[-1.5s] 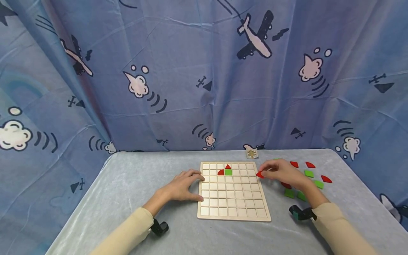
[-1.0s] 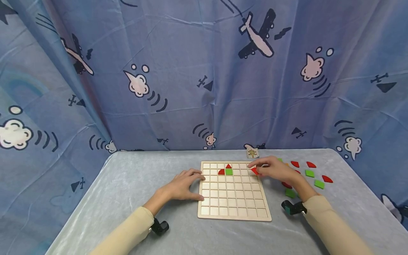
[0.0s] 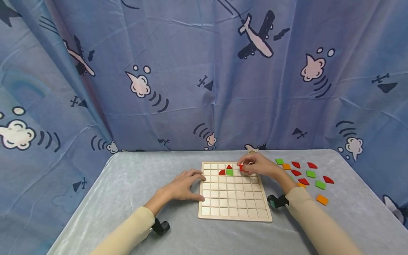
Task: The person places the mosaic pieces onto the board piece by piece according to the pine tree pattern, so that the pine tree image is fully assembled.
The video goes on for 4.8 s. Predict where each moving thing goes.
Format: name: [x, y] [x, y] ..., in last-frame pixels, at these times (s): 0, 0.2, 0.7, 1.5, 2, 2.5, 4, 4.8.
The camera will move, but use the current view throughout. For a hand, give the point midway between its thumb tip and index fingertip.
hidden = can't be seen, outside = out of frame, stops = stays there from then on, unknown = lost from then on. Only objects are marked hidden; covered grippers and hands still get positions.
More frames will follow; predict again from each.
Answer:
right hand: [247, 166] [245, 167] [244, 168] [243, 171] [243, 171] [248, 169] [289, 172] [301, 183]

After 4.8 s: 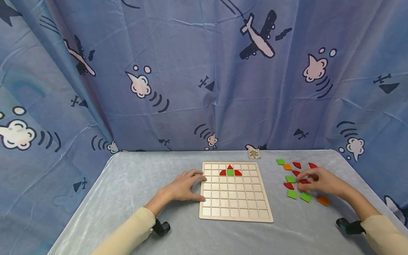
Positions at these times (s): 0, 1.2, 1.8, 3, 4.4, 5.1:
orange square mosaic piece: [302, 187] [302, 187] [300, 183] [277, 176] [235, 179] [234, 179]
right hand: [302, 183] [305, 187] [304, 183] [281, 175] [241, 177] [240, 177]

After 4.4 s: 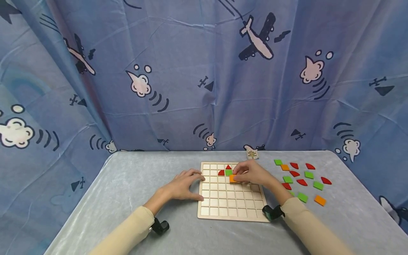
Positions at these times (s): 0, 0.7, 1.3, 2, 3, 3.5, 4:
right hand: [240, 176] [239, 177] [239, 176] [237, 177] [254, 174] [277, 175] [290, 177]

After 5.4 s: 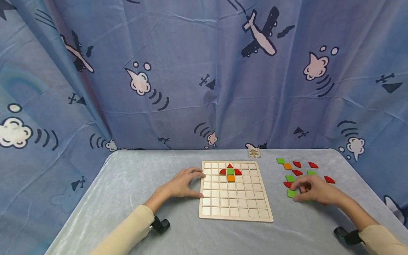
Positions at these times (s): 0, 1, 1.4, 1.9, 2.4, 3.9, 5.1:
green square mosaic piece: [292, 193] [287, 192] [277, 185] [264, 179] [247, 177] [223, 178] [223, 178]
right hand: [298, 194] [293, 189] [283, 183] [271, 177] [253, 174] [230, 175] [256, 171]

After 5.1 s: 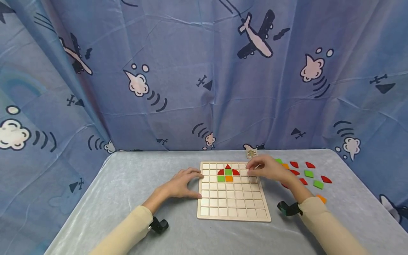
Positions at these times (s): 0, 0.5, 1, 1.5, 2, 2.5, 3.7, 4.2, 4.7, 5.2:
green square mosaic piece: [303, 196] [303, 196] [303, 196] [303, 196] [303, 195] [303, 196] [284, 185] [275, 180] [260, 176] [248, 178]
right hand: [254, 171] [278, 175] [299, 183] [305, 193] [305, 195] [304, 196] [287, 182] [278, 176] [266, 175] [254, 176]

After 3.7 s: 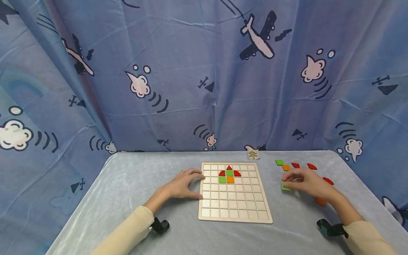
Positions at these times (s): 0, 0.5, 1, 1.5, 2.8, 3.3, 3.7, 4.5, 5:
green square mosaic piece: [286, 186] [276, 181] [260, 177] [249, 179] [238, 180] stops
right hand: [288, 183] [279, 177] [267, 176] [255, 177] [246, 179] [251, 177] [268, 175] [292, 184] [291, 186]

